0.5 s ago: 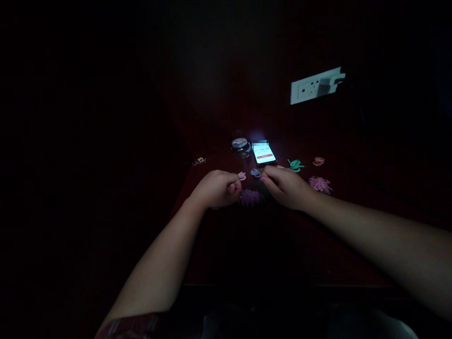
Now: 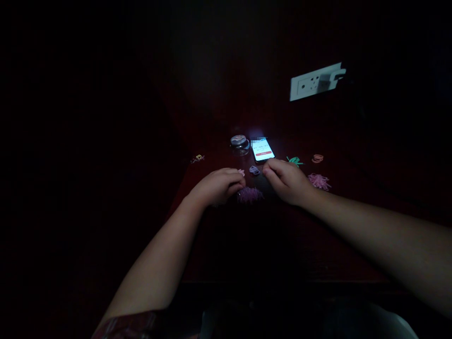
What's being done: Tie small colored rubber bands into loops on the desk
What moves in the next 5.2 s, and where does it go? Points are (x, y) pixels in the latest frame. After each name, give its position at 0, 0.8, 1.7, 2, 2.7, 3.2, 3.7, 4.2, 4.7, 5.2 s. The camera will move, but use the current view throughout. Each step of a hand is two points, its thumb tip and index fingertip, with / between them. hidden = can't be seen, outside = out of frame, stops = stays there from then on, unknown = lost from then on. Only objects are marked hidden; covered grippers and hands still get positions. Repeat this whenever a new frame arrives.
olive green rubber band: hidden hidden (199, 167) (235, 174) (256, 176) stops
left hand: (243, 186)/(243, 189) (202, 168)/(199, 165) (199, 168)/(200, 167) (232, 175)/(229, 174) (252, 183)/(255, 178) (251, 181)/(255, 177) (252, 180)/(251, 180) stops
right hand: (264, 170)/(269, 179) (263, 172)/(268, 182) (260, 175)/(264, 183) (255, 184)/(256, 182) (256, 179)/(259, 188) (256, 180)/(261, 189) (257, 181)/(257, 177) (260, 178)/(259, 180) (260, 176)/(260, 179) (261, 175)/(262, 178)

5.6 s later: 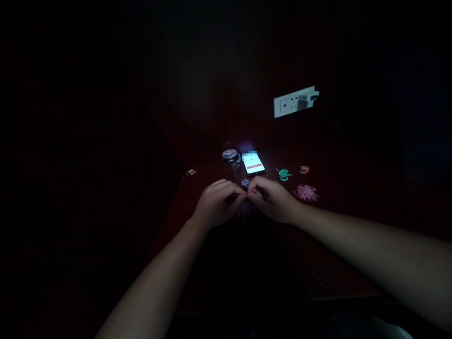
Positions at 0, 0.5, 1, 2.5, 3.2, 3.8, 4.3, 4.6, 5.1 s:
olive green rubber band: (247, 194) (247, 195) (246, 196) (211, 215) hidden hidden hidden hidden hidden
left hand: (245, 197)/(244, 198) (243, 197)/(243, 198) (242, 199)/(241, 201) (208, 219)/(208, 219) (194, 216)/(196, 215) (193, 186)/(192, 181) (198, 176)/(196, 171) (192, 176)/(192, 168) (196, 180)/(196, 180)

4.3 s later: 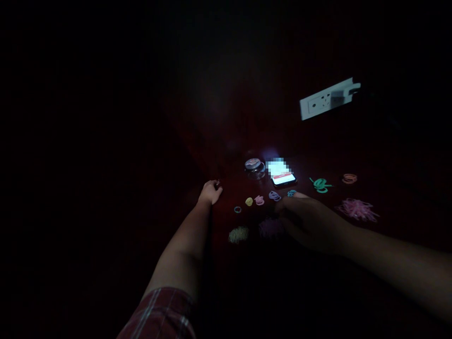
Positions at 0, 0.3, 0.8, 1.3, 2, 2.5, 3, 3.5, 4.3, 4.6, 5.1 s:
yellow rubber band: hidden (214, 184) (218, 193) (283, 211) (279, 210) (279, 209) (276, 212) (278, 210) (276, 209) (271, 208) (239, 199)
left hand: (221, 187)/(219, 183) (216, 187)/(215, 180) (220, 194)/(220, 193) (280, 218)/(280, 212) (276, 217)/(275, 215) (278, 216)/(276, 214) (278, 219)/(277, 212) (272, 213)/(271, 211) (271, 214)/(270, 212) (266, 211)/(265, 209) (236, 198)/(237, 199)
right hand: (285, 218)/(279, 217) (284, 217)/(279, 217) (283, 218)/(281, 219) (279, 216)/(288, 223) (281, 212)/(291, 223) (284, 211)/(291, 221) (282, 212)/(286, 220) (284, 209)/(288, 218) (281, 213)/(282, 214) (283, 208)/(286, 216) (285, 211)/(286, 215)

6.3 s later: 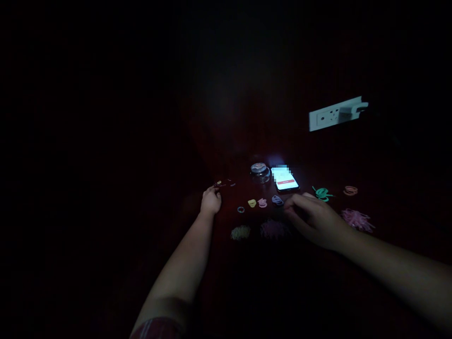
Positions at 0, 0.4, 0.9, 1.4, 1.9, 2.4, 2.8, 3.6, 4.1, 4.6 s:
yellow rubber band: (219, 183) (230, 188) (248, 197) (274, 210) (286, 212) (284, 212) (285, 213) (282, 215) stops
left hand: (219, 192)/(219, 189) (226, 184)/(223, 182) (220, 185)/(222, 183) (270, 208)/(263, 204) (281, 215)/(276, 210) (278, 215)/(275, 211) (278, 216)/(278, 213) (278, 217)/(275, 217) (279, 219)/(274, 218) (280, 221)/(277, 221)
right hand: (288, 211)/(288, 215) (288, 210)/(288, 215) (288, 210)/(289, 216) (280, 219)/(277, 204) (282, 214)/(279, 209) (284, 214)/(281, 214) (283, 214)/(282, 216) (285, 213)/(286, 219) (285, 214)/(287, 222) (284, 215)/(289, 225)

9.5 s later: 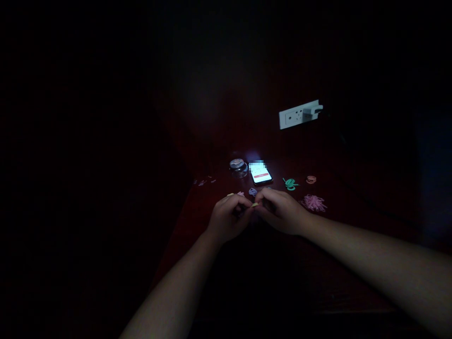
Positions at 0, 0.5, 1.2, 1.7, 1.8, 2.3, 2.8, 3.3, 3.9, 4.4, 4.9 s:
yellow rubber band: (255, 204) (254, 204) (253, 202) (255, 202) (256, 203) (255, 203) (227, 189) (231, 195) (237, 202) (237, 202) (230, 192)
left hand: (253, 209)/(251, 209) (252, 209)/(249, 206) (254, 207)/(254, 202) (254, 208)/(254, 205) (255, 208)/(254, 205) (253, 207)/(254, 204) (226, 193)/(227, 190) (228, 196)/(230, 193) (230, 197)/(232, 192) (232, 209)/(240, 207) (229, 200)/(233, 194)

